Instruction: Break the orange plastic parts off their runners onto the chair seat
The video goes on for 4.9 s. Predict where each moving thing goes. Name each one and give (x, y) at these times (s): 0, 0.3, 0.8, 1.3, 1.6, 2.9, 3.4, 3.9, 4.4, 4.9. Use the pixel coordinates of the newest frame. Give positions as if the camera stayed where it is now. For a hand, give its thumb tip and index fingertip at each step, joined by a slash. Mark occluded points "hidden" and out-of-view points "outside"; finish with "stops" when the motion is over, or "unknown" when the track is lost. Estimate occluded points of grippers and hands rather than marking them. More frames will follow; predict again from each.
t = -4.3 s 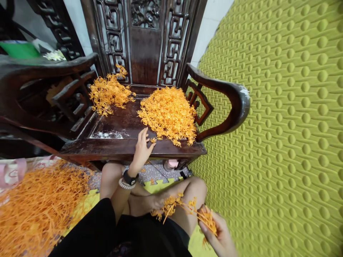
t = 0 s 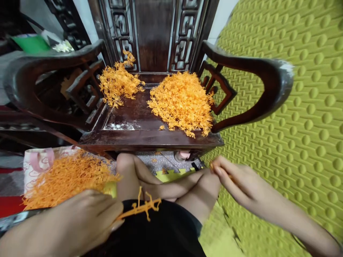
orange plastic flower runner: (140, 207) (134, 177) (138, 173) (139, 185) (139, 183) (155, 224) (106, 200) (81, 175) (92, 167) (114, 165)
left hand: (115, 214)/(105, 224) (129, 171)/(137, 173) (135, 148)/(151, 154) (144, 180)/(148, 192) (144, 183)/(144, 194) unknown
right hand: (220, 169)/(221, 176) (201, 87)/(207, 87) (159, 151)/(149, 135) (160, 158)/(162, 159) (146, 192)/(135, 148) (194, 227)/(207, 228) (209, 116)/(225, 130) (192, 91)/(192, 92) (171, 118)/(168, 123) (143, 145)/(134, 146)

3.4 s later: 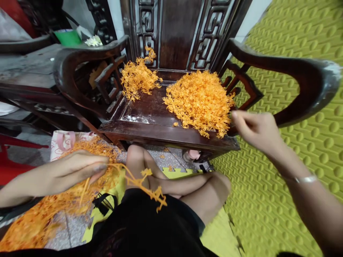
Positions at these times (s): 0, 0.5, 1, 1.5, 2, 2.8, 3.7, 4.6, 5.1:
orange plastic flower runner: (126, 178) (107, 153) (116, 148) (137, 148) (150, 142) (163, 168) (143, 197) (156, 161) (166, 227)
left hand: (96, 173)/(95, 177) (97, 148)/(89, 166) (116, 130)/(105, 146) (128, 127)/(118, 147) (126, 114)/(124, 135) (164, 162)/(162, 164) (128, 181)/(135, 194) (157, 163)/(156, 168) (143, 232)/(129, 227)
right hand: (232, 115)/(247, 130) (213, 90)/(212, 91) (191, 113)/(186, 118) (165, 133)/(155, 134) (163, 137)/(164, 138) (169, 150)/(163, 146) (134, 200)/(137, 187) (155, 164)/(161, 169) unknown

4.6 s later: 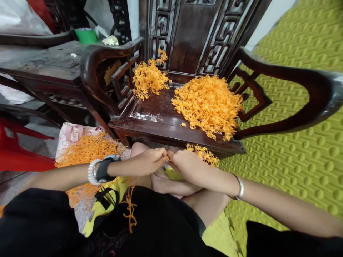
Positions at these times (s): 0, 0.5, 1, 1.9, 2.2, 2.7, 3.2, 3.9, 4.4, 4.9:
orange plastic flower runner: (167, 157) (181, 216) (260, 167) (168, 162) (163, 162) (174, 195) (181, 228) (176, 235) (176, 186) (175, 149)
left hand: (169, 159)/(167, 163) (160, 217)/(145, 213) unknown

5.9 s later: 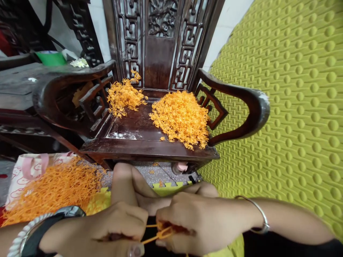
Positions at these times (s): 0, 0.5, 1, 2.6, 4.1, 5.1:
orange plastic flower runner: (162, 231) (173, 254) (165, 189) (157, 203) (164, 180) (152, 202)
left hand: outside/(121, 255) outside (143, 199)/(150, 182) (154, 210)/(151, 200) (140, 173)/(137, 180) (146, 203)/(143, 205)
right hand: (169, 254)/(179, 247) outside (170, 192)/(175, 209) (148, 191)/(159, 201) (194, 105)/(199, 97) (156, 205)/(165, 205)

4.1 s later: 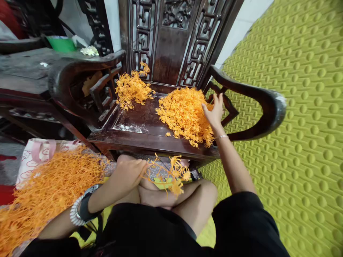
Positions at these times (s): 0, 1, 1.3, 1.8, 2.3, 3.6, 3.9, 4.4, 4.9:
orange plastic flower runner: (170, 173) (158, 192) (148, 238) (144, 254) (107, 172) (86, 187) (105, 191) (112, 208) (119, 176)
left hand: (148, 164)/(143, 171) (153, 192)/(148, 194) (136, 233)/(124, 235) (122, 253)/(117, 253) (86, 184)/(82, 197) (68, 194)/(67, 199) (89, 193)/(87, 198) (89, 200)/(90, 202) (99, 180)/(102, 183)
right hand: (204, 102)/(211, 94) (162, 195)/(170, 196) (159, 234)/(168, 235) (160, 254)/(175, 249) (211, 159)/(213, 166) (162, 193)/(169, 200) (125, 168)/(111, 176) (138, 194)/(142, 198) (133, 184)/(146, 165)

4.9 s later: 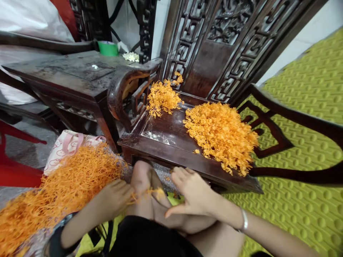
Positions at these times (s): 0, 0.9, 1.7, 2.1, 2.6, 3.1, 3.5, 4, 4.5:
orange plastic flower runner: (146, 194) (141, 200) hidden hidden hidden hidden hidden hidden hidden
orange plastic flower runner: hidden hidden hidden hidden (154, 110) (154, 110) (157, 121) (151, 151) (153, 163)
left hand: (127, 194)/(127, 198) (139, 204)/(143, 209) (85, 173)/(67, 177) (90, 178)/(69, 173) (141, 153)/(145, 151) (151, 122)/(150, 120) (157, 127)/(160, 129) (146, 141)/(148, 141) unknown
right hand: (168, 213)/(178, 189) (185, 184)/(179, 194) (237, 121)/(252, 113) (156, 117)/(161, 108) (155, 120)/(154, 118) (158, 124)/(155, 126) (160, 140)/(159, 145) (162, 186)/(160, 192) (178, 211)/(172, 214)

